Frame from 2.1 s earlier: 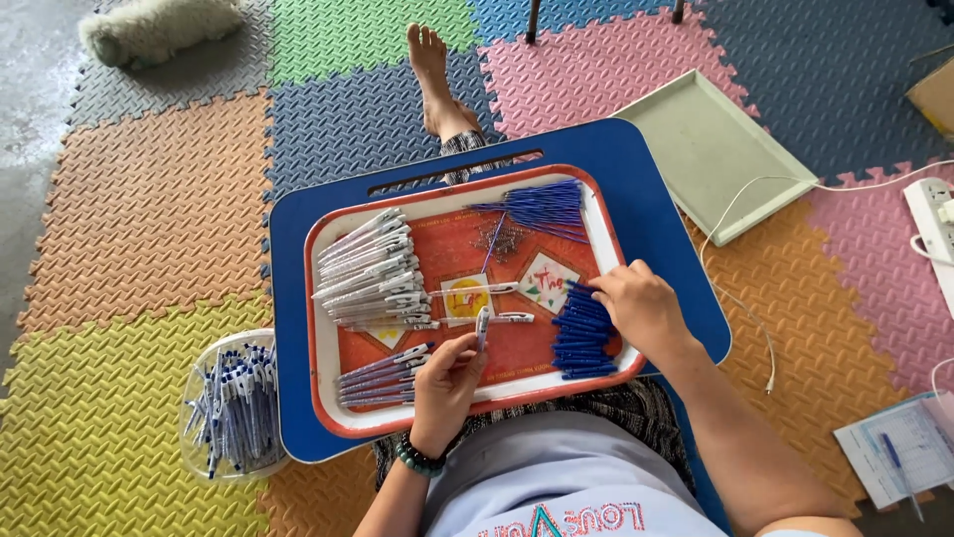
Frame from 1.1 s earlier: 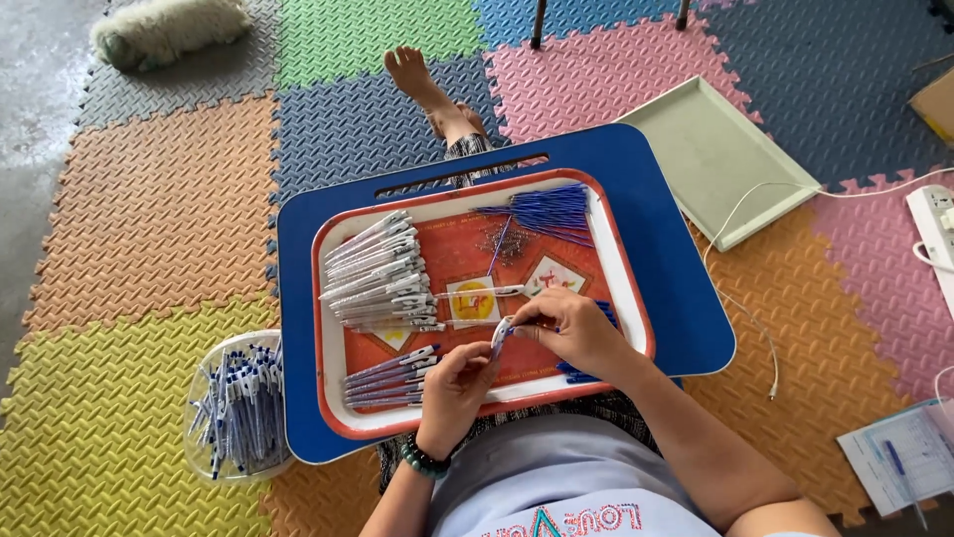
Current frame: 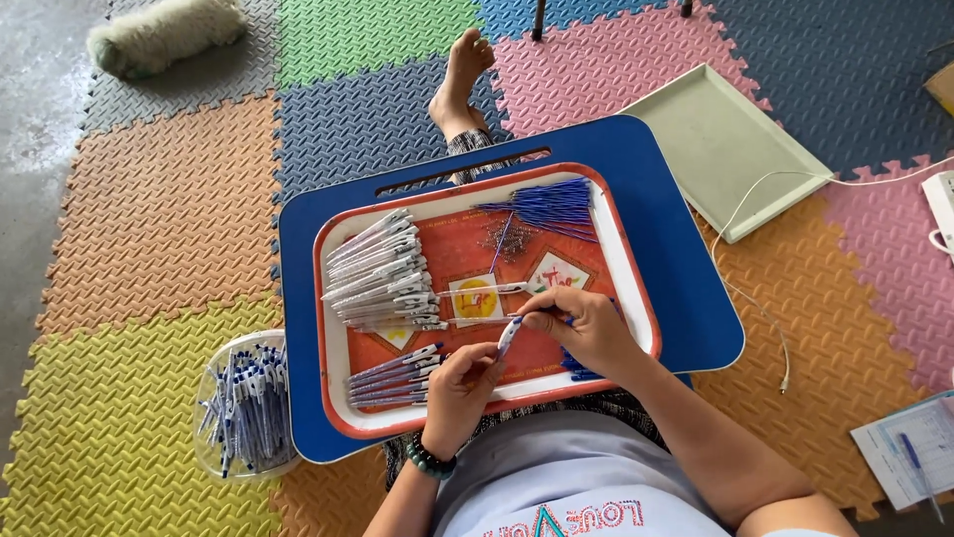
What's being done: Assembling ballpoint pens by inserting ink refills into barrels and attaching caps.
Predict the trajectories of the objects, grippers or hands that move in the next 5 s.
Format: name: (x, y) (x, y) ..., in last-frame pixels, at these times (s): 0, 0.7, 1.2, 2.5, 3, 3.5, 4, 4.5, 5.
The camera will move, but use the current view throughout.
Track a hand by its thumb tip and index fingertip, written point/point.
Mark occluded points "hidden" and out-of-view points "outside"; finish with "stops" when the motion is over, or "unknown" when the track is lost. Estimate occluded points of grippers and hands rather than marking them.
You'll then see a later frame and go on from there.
white and clear pen barrel: (505, 342) (508, 342) (502, 337) (504, 342) (503, 343) (502, 345) (503, 345) (493, 344) (376, 340)
blue pen plunger cap: (522, 318) (530, 315) (531, 306) (532, 319) hidden hidden hidden (529, 321) (414, 325)
left hand: (502, 370)/(500, 351) (500, 368)/(500, 350) (497, 359)/(498, 349) (498, 362)/(500, 349) (501, 362)/(504, 351) (501, 362)/(504, 351) (504, 364)/(504, 353) (493, 362)/(495, 350) (365, 353)/(370, 344)
right hand: (526, 325)/(521, 315) (530, 307)/(534, 305) (545, 289)/(534, 285) (533, 317)/(537, 327) (530, 311)/(543, 330) (529, 307)/(549, 334) (528, 306)/(551, 337) (530, 274)/(543, 300) (517, 258)/(519, 254)

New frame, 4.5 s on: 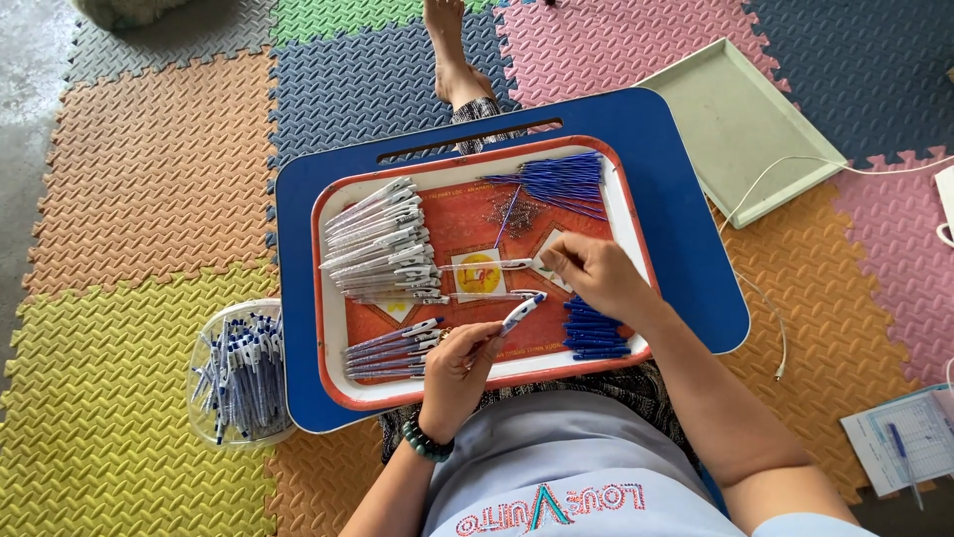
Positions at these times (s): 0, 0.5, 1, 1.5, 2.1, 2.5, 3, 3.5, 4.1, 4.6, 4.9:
white and clear pen barrel: (514, 318) (385, 310) (400, 323) stops
blue pen plunger cap: (538, 298) (419, 298) (438, 316) hidden hidden hidden hidden hidden hidden hidden hidden
thin blue ink refill: (507, 216) (507, 216) (507, 216) (507, 216) (507, 216) (507, 216) (507, 216) (507, 216) (507, 216) (519, 227) (528, 235)
small metal spring: hidden hidden hidden hidden (528, 215) (530, 213) (534, 226) (523, 242) (511, 263) hidden hidden
left hand: (499, 338)/(502, 326) (367, 324)/(373, 315) (378, 327)/(391, 321) (456, 306)/(471, 297) (491, 315)/(501, 299) (483, 329)/(490, 300) (485, 328)/(490, 301) (485, 327)/(492, 301) (487, 328)/(493, 302) (490, 336)/(488, 306) (495, 338)/(494, 308)
right hand: (541, 250)/(553, 277) (526, 234)/(528, 229) (518, 239)/(524, 234) (519, 247)/(527, 239) (533, 221)/(525, 216) (542, 213)/(534, 210) (542, 218)/(538, 215) (527, 234)/(530, 228) (520, 264)/(516, 263) (514, 221)/(505, 206) (540, 213)/(540, 187)

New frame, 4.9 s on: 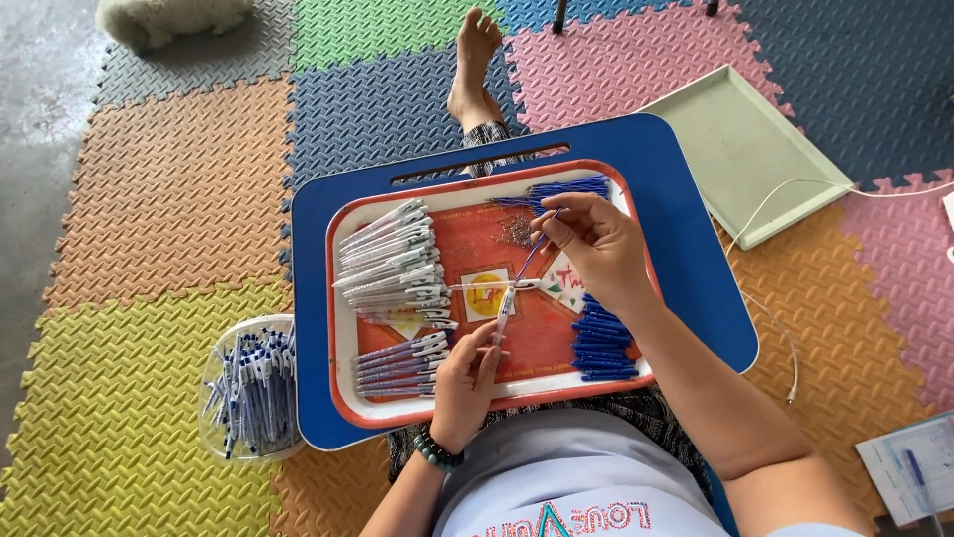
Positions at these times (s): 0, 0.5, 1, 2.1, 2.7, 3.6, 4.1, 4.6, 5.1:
white and clear pen barrel: (504, 315) (509, 321) (508, 317) (508, 319) (520, 325) (523, 326) (523, 329) (523, 327) (417, 312)
blue pen plunger cap: hidden hidden hidden (542, 289) (558, 293) (553, 303) (553, 309) (552, 307) (454, 298)
left hand: (500, 353)/(500, 323) (502, 356)/(505, 327) (501, 352)/(504, 322) (502, 356)/(502, 328) (503, 356)/(509, 332) (502, 348)/(507, 335) (503, 350)/(510, 337) (503, 349)/(510, 335) (394, 328)/(406, 311)
right hand: (546, 231)/(545, 205) (533, 262)/(545, 228) (579, 294)/(571, 278) (559, 304)/(555, 286) (571, 294)/(562, 275) (556, 303)/(555, 298) (554, 311)/(553, 305) (553, 308)/(551, 304) (571, 283)/(567, 279)

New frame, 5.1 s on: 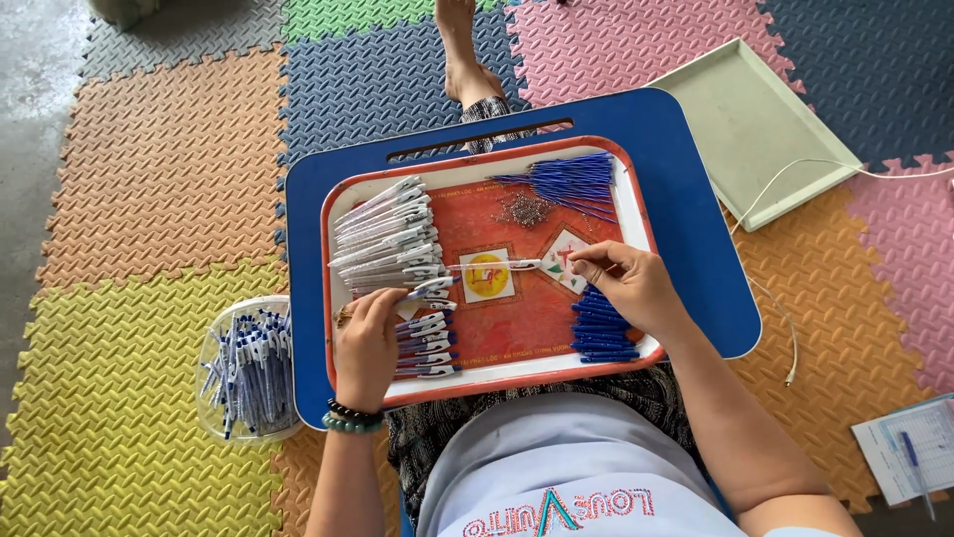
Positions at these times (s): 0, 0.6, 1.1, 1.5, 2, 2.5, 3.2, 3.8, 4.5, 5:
white and clear pen barrel: (417, 292) (410, 303) (403, 307) stops
white and clear pen barrel: (495, 265) (495, 265) (495, 265) (506, 274) (518, 288) (520, 306) (519, 312) (514, 303) stops
blue pen plunger cap: (455, 279) (453, 301) stops
small metal spring: hidden hidden hidden hidden (562, 242) (538, 273) hidden hidden hidden hidden
left hand: (393, 309)/(406, 291) (379, 319)/(395, 306) (417, 292)/(434, 284) (485, 281)/(500, 262) (509, 308)/(520, 296) (510, 323)/(519, 309) (510, 328)/(520, 318) (504, 325)/(510, 311) (501, 324)/(507, 308) (508, 327)/(515, 314)
right hand: (576, 265)/(571, 261) (592, 243)/(595, 240) (592, 226)/(595, 223) (595, 236)/(595, 225) (566, 250)/(566, 237) (547, 274)/(541, 274) (595, 271)/(592, 265) (616, 251)/(619, 247) (603, 257)/(603, 258) (616, 245)/(620, 238)

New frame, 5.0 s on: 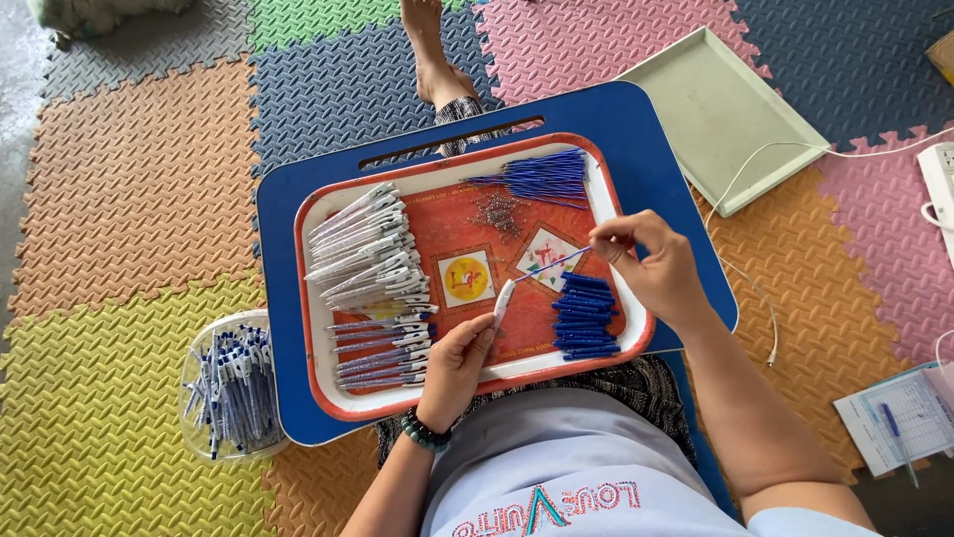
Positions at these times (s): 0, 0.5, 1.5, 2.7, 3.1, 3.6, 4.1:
thin blue ink refill: (553, 263) (514, 298) hidden hidden hidden hidden hidden
right hand: (590, 245)/(593, 238) (540, 275)/(531, 267) (545, 286)/(539, 284) (544, 282)/(538, 288) (535, 288)/(539, 305) stops

